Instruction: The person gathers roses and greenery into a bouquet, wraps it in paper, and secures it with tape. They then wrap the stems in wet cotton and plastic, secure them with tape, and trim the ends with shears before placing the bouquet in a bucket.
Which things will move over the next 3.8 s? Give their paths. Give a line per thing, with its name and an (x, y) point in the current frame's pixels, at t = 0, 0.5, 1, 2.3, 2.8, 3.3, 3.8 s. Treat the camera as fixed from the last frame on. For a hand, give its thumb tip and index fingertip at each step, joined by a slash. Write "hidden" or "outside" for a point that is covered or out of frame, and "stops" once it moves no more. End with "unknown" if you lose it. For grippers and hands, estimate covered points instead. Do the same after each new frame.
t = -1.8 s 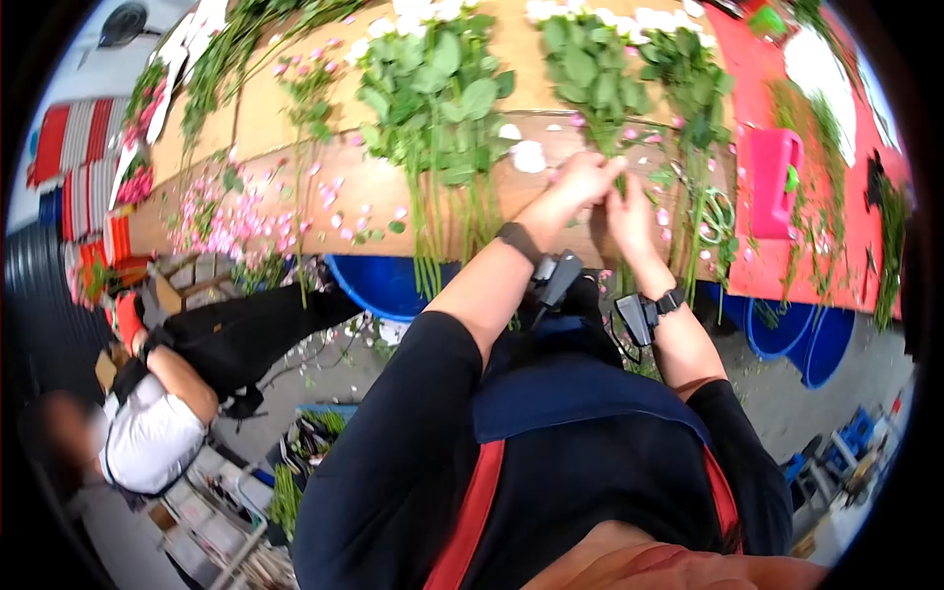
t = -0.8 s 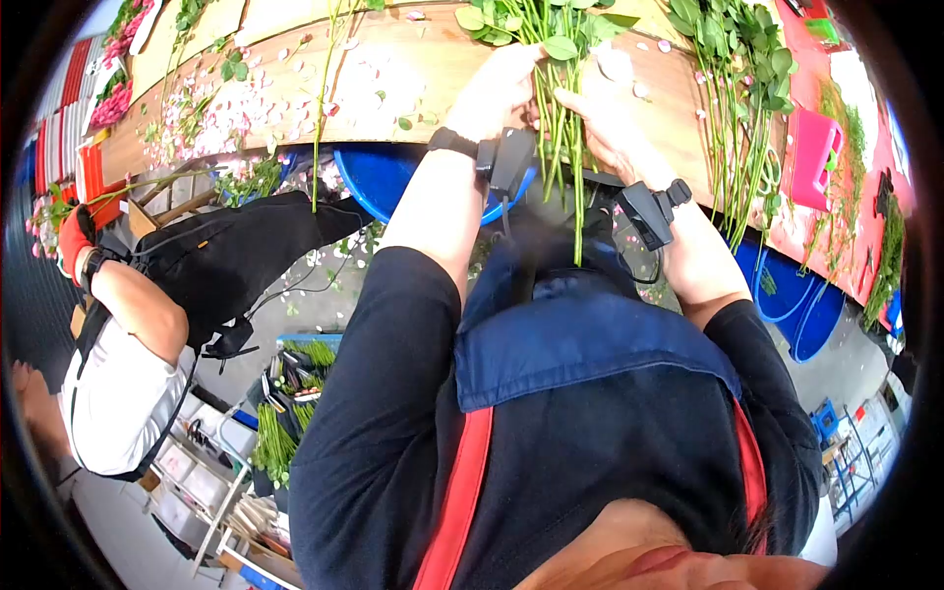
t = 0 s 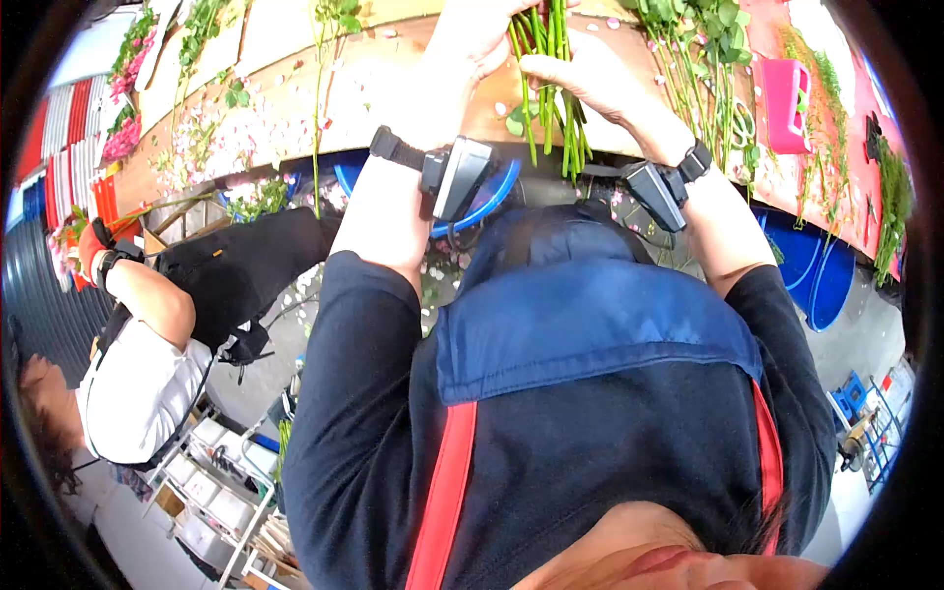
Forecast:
bunch of pale pink roses: (541, 37) outside outside outside (618, 46) (813, 227) (859, 274)
left hand: outside (612, 68)/(611, 69) (629, 64)/(632, 58) (556, 82)/(561, 70) (657, 114)/(674, 115) (811, 293)/(809, 275) (859, 293)/(858, 285)
right hand: (522, 67)/(519, 57) (582, 71)/(579, 61) (572, 101)/(576, 83) (608, 103)/(611, 79) (644, 201)/(670, 189) (777, 301)/(789, 297) (833, 320)/(841, 321)

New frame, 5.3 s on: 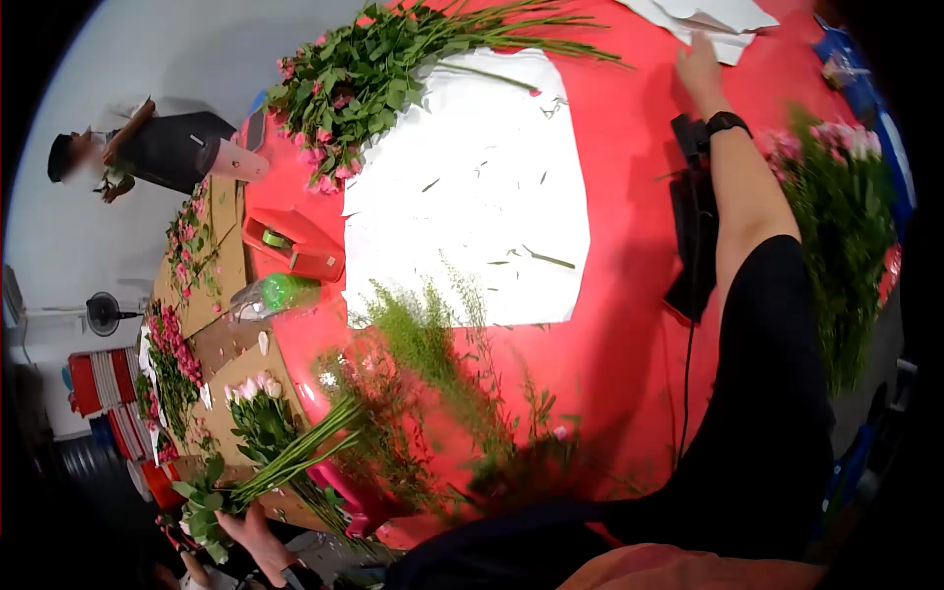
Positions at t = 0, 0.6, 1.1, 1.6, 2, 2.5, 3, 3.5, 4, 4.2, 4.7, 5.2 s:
bunch of pale pink roses: (236, 491) (216, 478) (229, 500) (233, 515) (262, 582) outside outside outside (238, 569) (235, 537) (271, 513) (288, 506)
white wrapping paper sheet: (708, 18) (711, 25) (682, 6) outside (189, 202) outside (232, 522) (229, 554) (249, 551) (250, 550) (275, 519) (259, 497)
left hand: (218, 493)/(218, 477) (189, 477)/(192, 463) (202, 499)/(202, 486) (217, 512)/(214, 501) (244, 588)/(245, 582) outside outside outside (236, 569)/(238, 563) (240, 547)/(240, 539) (296, 549)/(287, 543) (266, 539)/(263, 533)
right hand: (679, 44)/(692, 29) (686, 36)/(691, 41) (705, 44)/(708, 39) unknown

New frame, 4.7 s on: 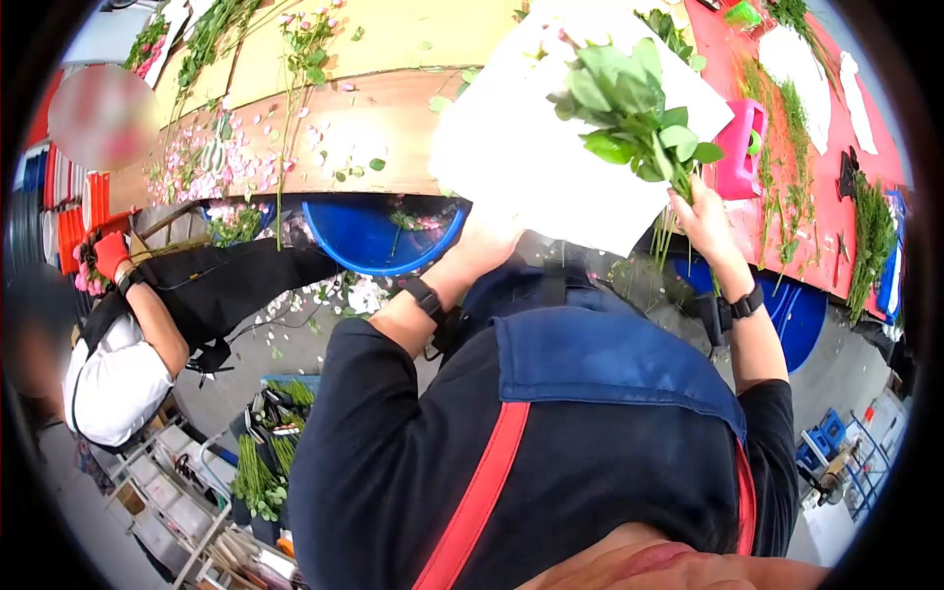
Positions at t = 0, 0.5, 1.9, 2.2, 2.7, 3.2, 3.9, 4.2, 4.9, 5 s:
bunch of pale pink roses: (634, 118) (599, 135) (782, 196) (765, 255) (753, 273) (774, 285) (768, 295) (790, 332) (810, 262) (811, 259)
white wrapping paper sheet: (546, 147) (611, 87) (670, 117) (631, 226) (639, 279) (651, 291) (681, 178) (649, 184) (653, 176) (648, 173)
left hand: (525, 231)/(532, 207) (569, 160)/(564, 148) (664, 137)/(668, 120) (611, 250)/(619, 240) (657, 282)/(631, 266) (688, 311)/(686, 269) (735, 252)/(756, 232) (717, 270)/(723, 256) (745, 225)/(743, 218) (744, 223)/(744, 215)
right hand: (673, 193)/(679, 187) (631, 202)/(627, 184) (696, 161)/(705, 124) (677, 246)/(682, 223) (691, 283)/(689, 244) (713, 301)/(703, 274) (735, 280)/(720, 260) (728, 293)/(737, 267) (754, 174)/(750, 178) (755, 171)/(751, 175)

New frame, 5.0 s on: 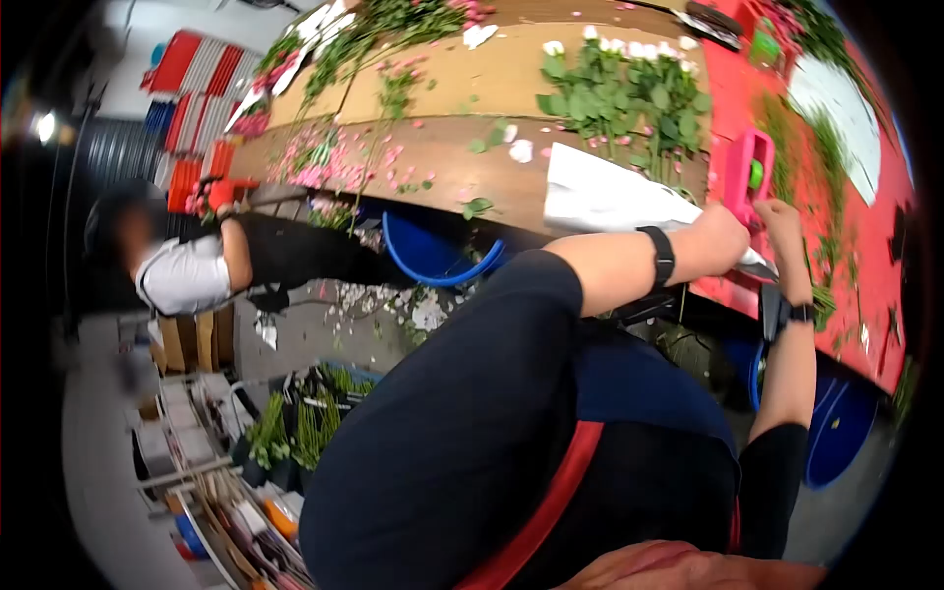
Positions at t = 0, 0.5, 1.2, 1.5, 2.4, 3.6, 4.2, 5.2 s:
bunch of pale pink roses: (814, 295) (831, 296) (847, 314) (832, 262) (763, 320) (618, 281) (546, 231) (885, 239)
white wrapping paper sheet: (619, 199) (636, 208) (632, 213) (618, 202) (529, 233) (498, 119) (464, 73) (882, 196)
left hand: (724, 250)/(727, 244) (746, 261)/(768, 230) (752, 273)/(761, 253) (731, 241)/(737, 223) (641, 302)/(654, 276) (560, 274)/(574, 260) (524, 197)/(550, 168) (617, 182)/(593, 186)
right hand: (753, 203)/(752, 209) (747, 278)/(741, 282) (751, 262)/(755, 250) (727, 259)/(721, 264) (683, 304)/(691, 271) (611, 300)/(626, 295) (533, 257)/(559, 268) (879, 250)/(879, 264)

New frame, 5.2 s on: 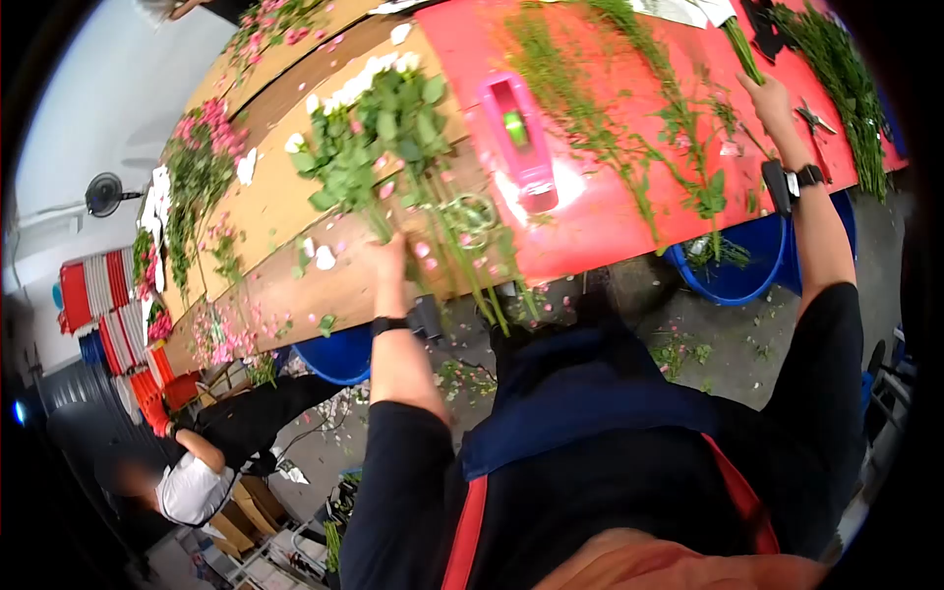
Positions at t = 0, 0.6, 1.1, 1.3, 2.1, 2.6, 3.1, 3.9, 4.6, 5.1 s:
bunch of pale pink roses: (742, 52) (745, 87) stops
white wrapping paper sheet: (705, 9) outside stops
bunch of white roses: (342, 170) (335, 175) (327, 192) stops
feathery green fern sprigs: (575, 100) (575, 100) (587, 83) (549, 72) (301, 212) (304, 197) (303, 211) stops
feathery green fern sprigs: (656, 66) (656, 66) (656, 66) (656, 66) (656, 66) (656, 66) (652, 66) (359, 125) (397, 123) (401, 136)
left hand: (405, 233)/(391, 248) (366, 260)/(362, 259) (360, 268)/(339, 265) (393, 267)/(394, 259) (318, 263)/(317, 268) (338, 257)/(333, 254) (325, 273)/(309, 273) (430, 203)/(425, 198) (430, 204)/(420, 206) (421, 225)/(391, 217)
right hand: (740, 72)/(751, 84) (664, 191)/(672, 182) (641, 192)/(638, 199) (578, 236)/(572, 224) (457, 354)/(456, 324) (695, 240)/(700, 235) (709, 206)/(707, 215) (475, 301)/(495, 293) (495, 335)/(503, 318) (663, 399)/(671, 388)

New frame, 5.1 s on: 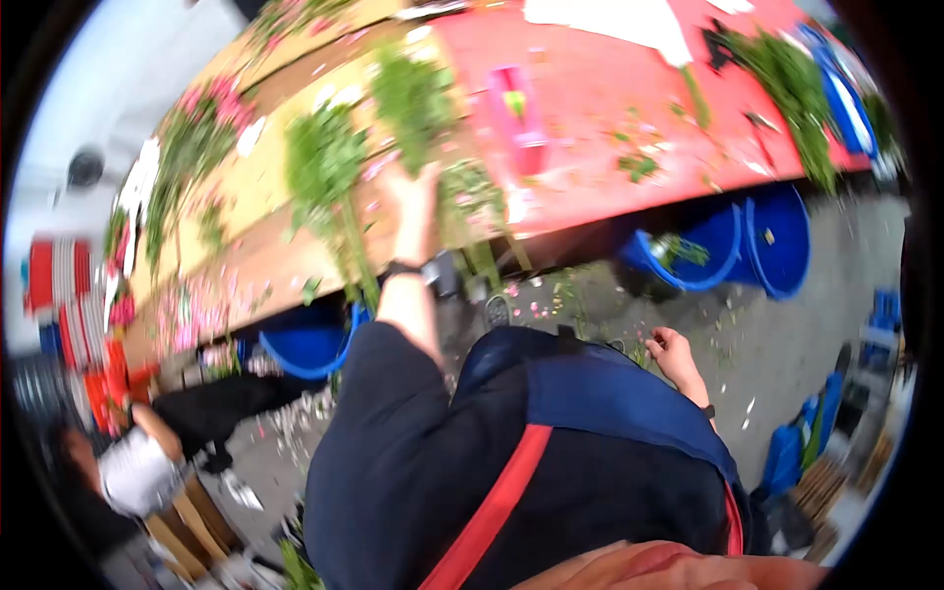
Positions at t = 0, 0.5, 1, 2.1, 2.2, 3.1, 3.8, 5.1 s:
bunch of pale pink roses: (695, 94) (695, 94) (695, 94) (806, 114) (833, 144) (844, 415) (846, 423) hidden
white wrapping paper sheet: (656, 27) (656, 27) (656, 27) (767, 19) (808, 37) (834, 447) (826, 448) hidden
left hand: (436, 162)/(409, 156) (653, 185)/(637, 165) (716, 168)/(698, 150) (809, 138)/(804, 138) (834, 166)/(828, 162) (844, 407)/(846, 403) (852, 413)/(850, 409) (849, 425)/(848, 426)
right hand: (648, 344)/(653, 335) (725, 419)/(729, 415) (767, 391)/(766, 385) (832, 299)/(831, 299) (837, 300)/(835, 299) (846, 429)/(842, 424) (842, 436)/(839, 433) (823, 422)/(820, 425)

